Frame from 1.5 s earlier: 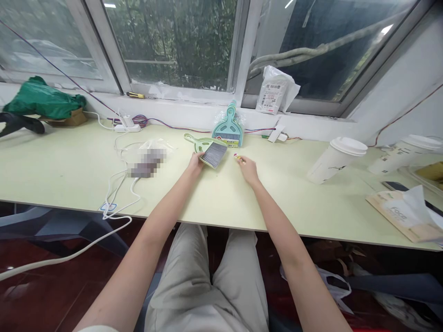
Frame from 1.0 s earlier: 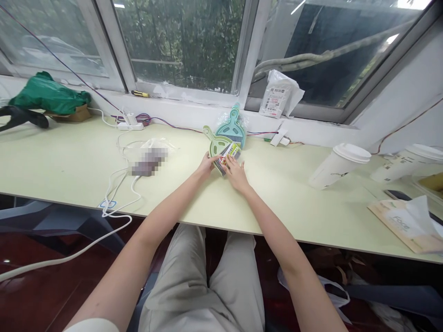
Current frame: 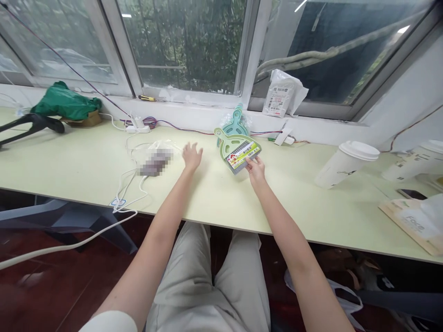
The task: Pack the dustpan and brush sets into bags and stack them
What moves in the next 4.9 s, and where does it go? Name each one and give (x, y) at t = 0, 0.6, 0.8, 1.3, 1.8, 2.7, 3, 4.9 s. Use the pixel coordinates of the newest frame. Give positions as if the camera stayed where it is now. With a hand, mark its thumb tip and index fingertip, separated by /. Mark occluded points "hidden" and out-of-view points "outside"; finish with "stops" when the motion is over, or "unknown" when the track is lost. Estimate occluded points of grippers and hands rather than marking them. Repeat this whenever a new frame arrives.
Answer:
green dustpan and brush set: (236, 149) (228, 161) (226, 164) (226, 166) (232, 161) (235, 147) (236, 149) (241, 142)
colorful paper label: (244, 155) (235, 162) (232, 164) (234, 166) (239, 161) (240, 153) (240, 155) (245, 150)
clear plastic bag: (163, 149) (193, 147) (194, 146) (198, 151) (199, 141) (202, 133) (215, 139) (234, 139)
left hand: (206, 149)/(204, 146) (196, 153)/(191, 149) (199, 155)/(195, 156) (195, 159)/(194, 159) (200, 150)/(201, 149) (204, 140)/(198, 138) (227, 153)/(227, 148) (237, 156)/(233, 145)
right hand: (246, 157)/(251, 154) (238, 163)/(243, 159) (237, 166)/(240, 161) (238, 168)/(240, 162) (243, 163)/(243, 159) (241, 157)/(245, 154) (241, 159)/(245, 155) (245, 154)/(249, 151)

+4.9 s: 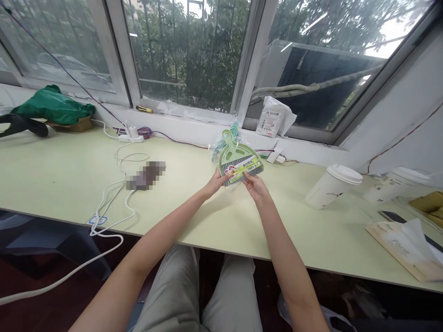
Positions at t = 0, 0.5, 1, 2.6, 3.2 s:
green dustpan and brush set: (237, 160) (236, 157) (218, 156) (227, 170) (233, 160)
colorful paper label: (242, 168) (239, 164) (220, 162) (226, 177) (231, 167)
clear plastic bag: (233, 159) (233, 156) (219, 161) (226, 171) (232, 162)
left hand: (234, 174)/(230, 163) (231, 170)/(226, 161) (209, 166)/(206, 156) (220, 176)/(216, 163) (219, 165)/(220, 165)

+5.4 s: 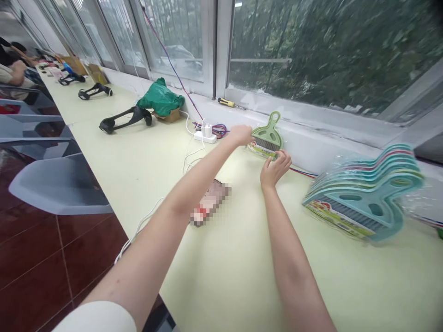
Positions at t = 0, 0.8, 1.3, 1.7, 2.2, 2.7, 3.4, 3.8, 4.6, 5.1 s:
light blue dustpan: (360, 210) (349, 200) (327, 202) (321, 256) (327, 239) (340, 252) (342, 257) (342, 274) (315, 294) (373, 282)
light blue hand brush: (357, 212) (346, 201) (324, 203) (319, 254) (328, 238) (340, 252) (341, 256) (339, 270) (316, 291) (369, 280)
colorful paper label: (336, 219) (334, 211) (314, 214) (319, 276) (357, 292) (368, 297) outside stops
clear plastic bag: (361, 211) (348, 196) (324, 201) (317, 256) (320, 236) (329, 249) (329, 246) (333, 256) (298, 248) (221, 148)
right hand: (272, 159)/(276, 152) (376, 231)/(387, 237) (354, 238)/(356, 238) (369, 283)/(371, 281) (412, 326)/(378, 319) (395, 315)/(428, 315) (397, 314)/(370, 297) (399, 321)/(410, 314) outside/(377, 308) outside

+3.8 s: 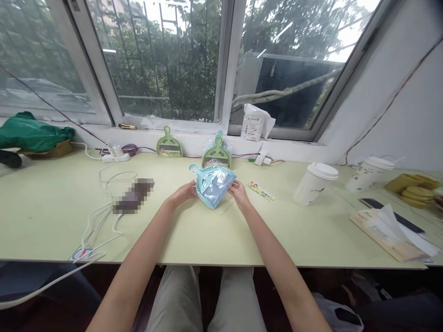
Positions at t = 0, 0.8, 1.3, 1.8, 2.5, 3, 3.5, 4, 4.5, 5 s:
light blue dustpan: (213, 184) (203, 195) (222, 181) (220, 184) (238, 173) (230, 185) (202, 189) (207, 192) (220, 199) (220, 204)
light blue hand brush: (215, 185) (206, 196) (224, 183) (222, 186) (238, 174) (229, 191) (239, 203) (232, 198) (222, 202) (221, 207)
clear plastic bag: (215, 184) (201, 190) (134, 158) (133, 170) stops
left hand: (196, 182)/(202, 187) (199, 176)/(196, 168) (118, 160)/(99, 161) (203, 179)/(203, 176) (229, 185)/(231, 173) (218, 183)/(224, 174) (184, 181)/(185, 183) (191, 183)/(192, 186) (200, 187)/(205, 184) (205, 188)/(209, 187)
right hand: (226, 184)/(231, 182) (220, 188)/(219, 184) (238, 180)/(241, 178) (232, 185)/(236, 182) (234, 180)/(236, 178) (229, 181)/(233, 184) (233, 193)/(240, 195) (227, 189)/(232, 190) (214, 187)/(217, 188) (211, 193)/(215, 195)

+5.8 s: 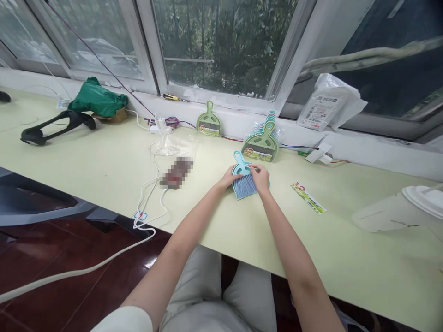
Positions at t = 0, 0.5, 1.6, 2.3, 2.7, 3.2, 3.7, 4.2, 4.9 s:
light blue dustpan: (244, 180) (236, 166) (250, 169) (258, 175) (253, 174) (249, 177) (251, 179) (248, 178) (260, 170)
light blue hand brush: (244, 182) (238, 168) (250, 170) (258, 175) (253, 174) (249, 177) (251, 179) (249, 177) (260, 169)
colorful paper label: (308, 198) (280, 185) (254, 176) (263, 178) (259, 178) (256, 179) (257, 181) (254, 181) (264, 177)
clear plastic bag: (174, 147) (174, 147) (174, 147) (174, 147) (184, 146) (214, 166) (214, 160) (225, 156) (241, 151)
left hand: (242, 174)/(240, 165) (232, 167)/(229, 161) (246, 182)/(247, 168) (225, 156)/(224, 152) (211, 142)/(210, 139) (208, 172)/(213, 173) (218, 173)/(220, 174) (230, 169)/(232, 172) (238, 156)/(232, 152)
right hand: (254, 168)/(250, 167) (269, 185)/(264, 183) (254, 181)/(268, 169) (263, 183)/(268, 178) (260, 182)/(265, 178) (258, 184)/(262, 179) (258, 185)/(263, 181) (254, 185)/(256, 182) (264, 180)/(266, 176)

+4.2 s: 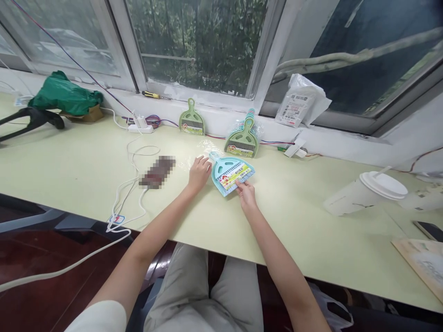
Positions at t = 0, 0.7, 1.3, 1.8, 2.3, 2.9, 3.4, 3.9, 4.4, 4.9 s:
light blue dustpan: (230, 173) (239, 165) (240, 165) (246, 164) (244, 161) (243, 162) (253, 163) (241, 163) (235, 166) (237, 168)
light blue hand brush: (230, 172) (240, 164) (239, 164) (246, 163) (243, 161) (243, 161) (253, 162) (241, 163) (235, 165) (237, 167)
colorful paper label: (235, 176) (243, 171) (244, 171) (251, 172) (249, 170) (245, 172) (255, 173) (244, 171) (236, 173) (239, 178)
clear plastic bag: (207, 153) (223, 147) (231, 157) (239, 157) (239, 157) (240, 158) (253, 166) (241, 167) (234, 168) (237, 171)
left hand: (212, 166)/(214, 168) (218, 152)/(214, 149) (233, 169)/(234, 166) (240, 172)/(236, 165) (239, 173)/(223, 158) (231, 169)/(217, 159) (239, 171)/(232, 164) (233, 172)/(231, 166) (226, 174)/(230, 174) (230, 182)/(228, 169)
right hand: (235, 180)/(238, 177) (243, 175)/(246, 171) (244, 176)/(247, 172) (248, 174)/(252, 172) (245, 175)/(249, 170) (243, 175)/(249, 170) (251, 174)/(258, 171) (244, 175)/(246, 174) (250, 177)/(246, 176) (250, 178)/(253, 175)

